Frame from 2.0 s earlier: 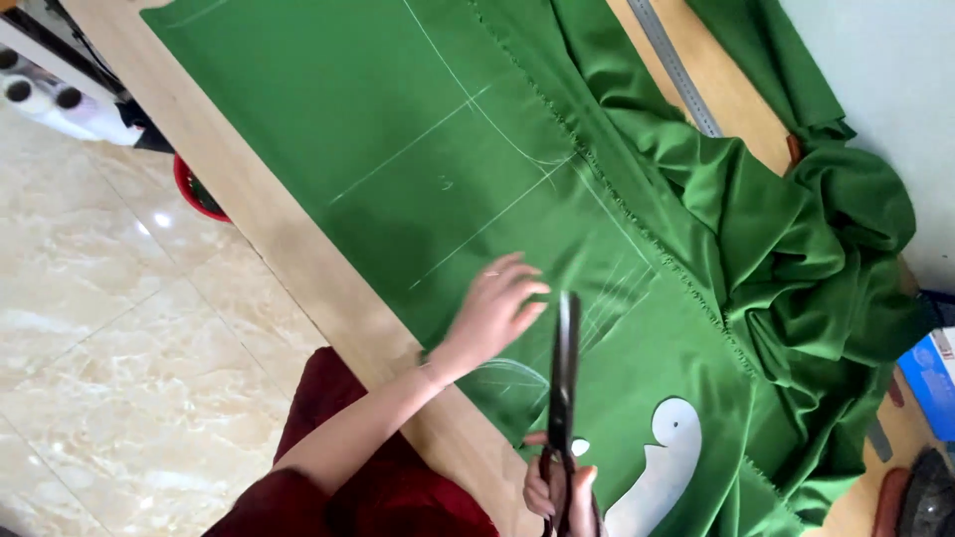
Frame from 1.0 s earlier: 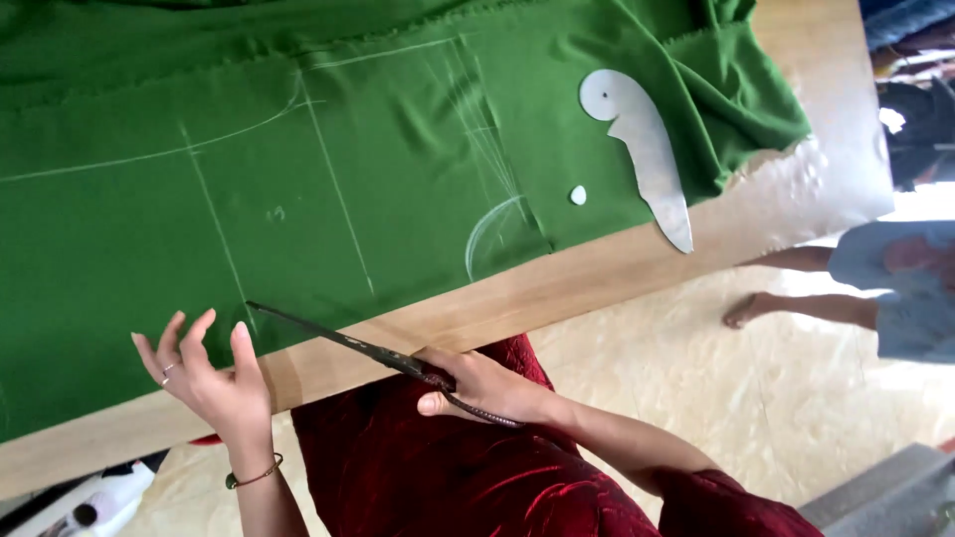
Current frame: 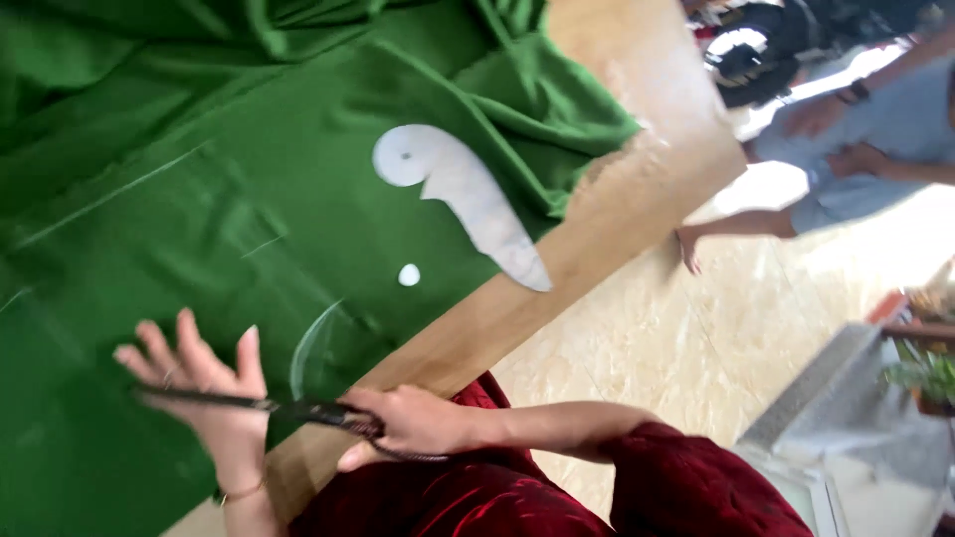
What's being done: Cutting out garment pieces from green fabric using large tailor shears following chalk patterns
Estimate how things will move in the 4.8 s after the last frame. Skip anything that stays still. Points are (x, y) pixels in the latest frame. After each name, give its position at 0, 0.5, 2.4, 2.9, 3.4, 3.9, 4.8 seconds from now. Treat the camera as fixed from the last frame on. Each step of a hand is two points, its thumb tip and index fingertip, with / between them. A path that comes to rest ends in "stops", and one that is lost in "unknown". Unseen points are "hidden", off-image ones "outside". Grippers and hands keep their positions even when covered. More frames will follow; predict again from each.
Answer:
large tailor shears: (310, 413) (308, 393) (310, 401) (335, 302) (304, 198) (291, 201) (149, 85)
chalk-marked green fabric piece: (112, 343) (112, 343) (112, 343) (112, 343) (112, 343) (77, 442) (96, 446)
left hand: (251, 334)/(186, 315) (239, 279)/(178, 261) outside (188, 189)/(154, 175) (187, 182)/(136, 160) (160, 187)/(159, 177) (195, 217)/(161, 183)
right hand: (345, 467)/(345, 418) (335, 440)/(334, 396) (330, 441)/(325, 401) (361, 345)/(343, 315) (324, 230)/(317, 222) (306, 224)/(306, 215) (144, 86)/(175, 107)

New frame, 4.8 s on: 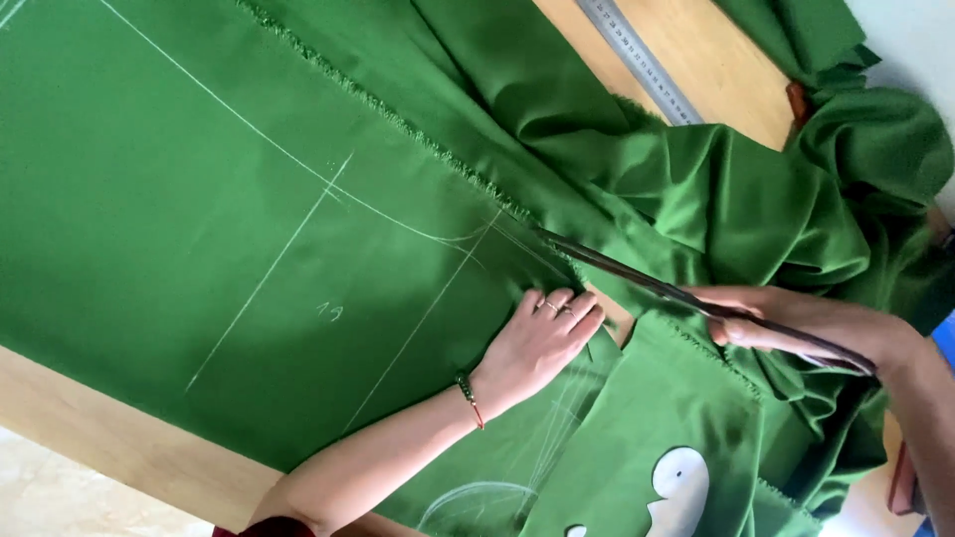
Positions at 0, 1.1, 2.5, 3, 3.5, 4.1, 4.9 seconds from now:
large tailor shears: (695, 303) (683, 269) (668, 205) (646, 167) (649, 171) (642, 170) (651, 171)
left hand: (567, 333)/(595, 308) (583, 330)/(593, 301) (594, 336)/(589, 280) stops
right hand: (712, 329)/(665, 298) (712, 306)/(666, 278) (702, 240)/(650, 199) (684, 195)/(635, 160) (685, 199)/(641, 169) (682, 200)/(631, 167) (690, 202)/(643, 169)

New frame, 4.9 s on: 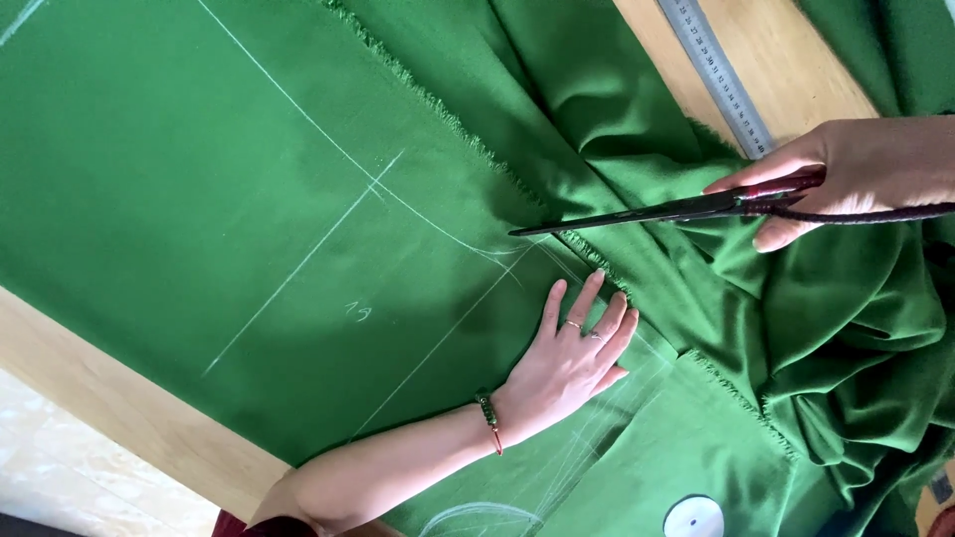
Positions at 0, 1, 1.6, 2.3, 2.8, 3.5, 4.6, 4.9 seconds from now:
large tailor shears: (716, 204) (700, 213) (684, 220) (680, 240) (642, 257) (626, 266) (581, 283) (553, 287)
right hand: (758, 245)/(706, 200) (737, 251)/(690, 204) (719, 259)/(674, 214) (717, 285)/(678, 233) (666, 302)/(638, 249) (645, 304)/(630, 286) (595, 312)/(619, 350) (560, 312)/(599, 353)

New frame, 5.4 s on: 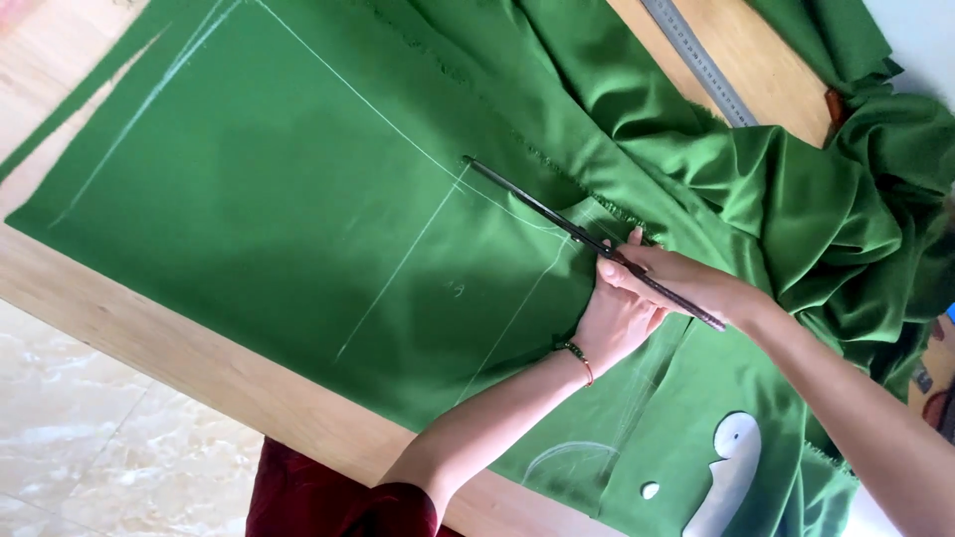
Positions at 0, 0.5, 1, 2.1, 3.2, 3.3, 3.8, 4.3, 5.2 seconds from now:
large tailor shears: (591, 243) (574, 227) (543, 213) (479, 173) (402, 98) (393, 92) (367, 59) (349, 41) outside
large crumpled green fabric: (798, 239) (798, 239) (798, 239) (798, 239) (798, 239) (798, 239) (798, 239) (798, 239) (761, 199)
left hand: (668, 306)/(657, 272) (659, 301)/(655, 287) (651, 337)/(660, 303) (557, 328)/(573, 281) stops
right hand: (592, 265)/(607, 287) (575, 253)/(607, 271) (548, 238)/(572, 266) (472, 188)/(498, 234) (398, 111)/(443, 160) (389, 102)/(430, 163) (364, 77)/(418, 129) (337, 49)/(406, 101) (334, 25)/(400, 81)

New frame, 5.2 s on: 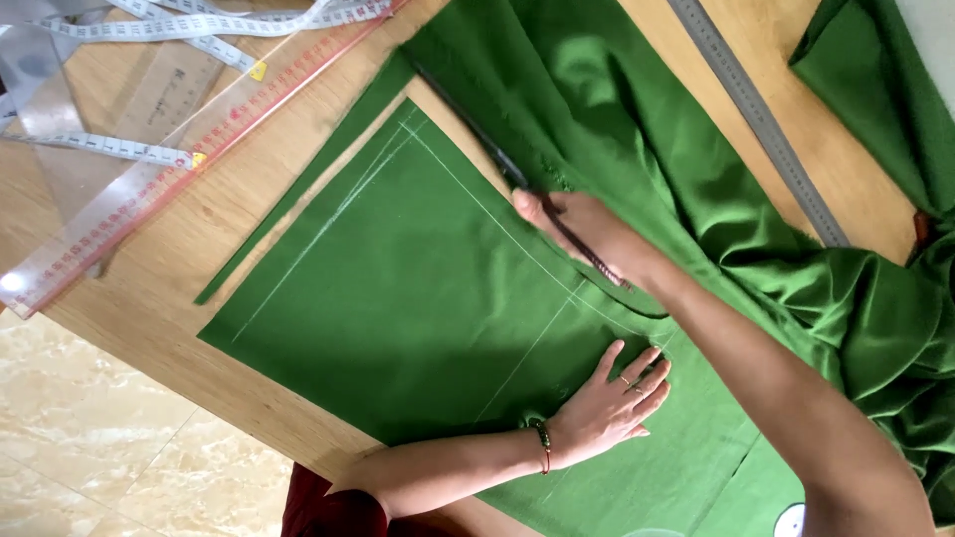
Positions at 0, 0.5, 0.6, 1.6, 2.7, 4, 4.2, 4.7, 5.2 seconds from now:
large tailor shears: (510, 170) (686, 117) (704, 154) (730, 531) (797, 523) (800, 523) (800, 525) (800, 527) outside
chalk-marked green fabric piece: (516, 358) (516, 358) (516, 358) (516, 358) (527, 387) (538, 450) (552, 460) (548, 446) (535, 447)
large crumpled green fabric: (851, 321) (873, 338) (879, 339) (843, 361) stops
left hand: (643, 432)/(668, 382) (639, 434)/(665, 384) (642, 433)/(666, 383) (706, 531)/(724, 495) outside/(665, 497) (624, 522)/(615, 511) (583, 418)/(568, 407) (626, 393)/(605, 352) (660, 477)/(657, 453)
right hand: (514, 199)/(555, 236) (661, 151)/(716, 151) (684, 191)/(742, 191) outside outside outside outside outside outside

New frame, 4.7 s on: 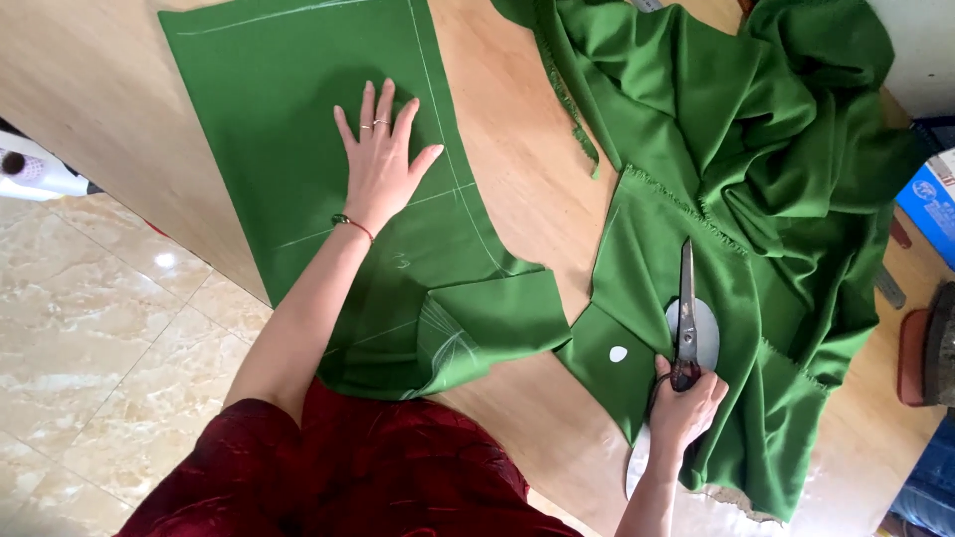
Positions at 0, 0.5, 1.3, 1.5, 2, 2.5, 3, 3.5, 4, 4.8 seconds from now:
large tailor shears: (686, 337) (668, 337) (584, 346) (574, 344) (574, 343) (560, 344) (546, 335) (541, 323) (538, 319) (525, 306)
left hand: (442, 144)/(415, 103) (497, 245)/(488, 216) (498, 272)/(488, 266) (519, 276)/(505, 259) (538, 272)/(505, 270) (505, 271)/(501, 279) (497, 279)/(491, 284) stops
right hand: (659, 357)/(692, 377) (637, 368)/(668, 378) (565, 380)/(575, 371) (556, 380)/(567, 371) (556, 379)/(567, 368) (573, 384)/(545, 358) (569, 363)/(536, 341) (549, 349)/(532, 326) (549, 340)/(527, 332) (529, 323)/(513, 320)

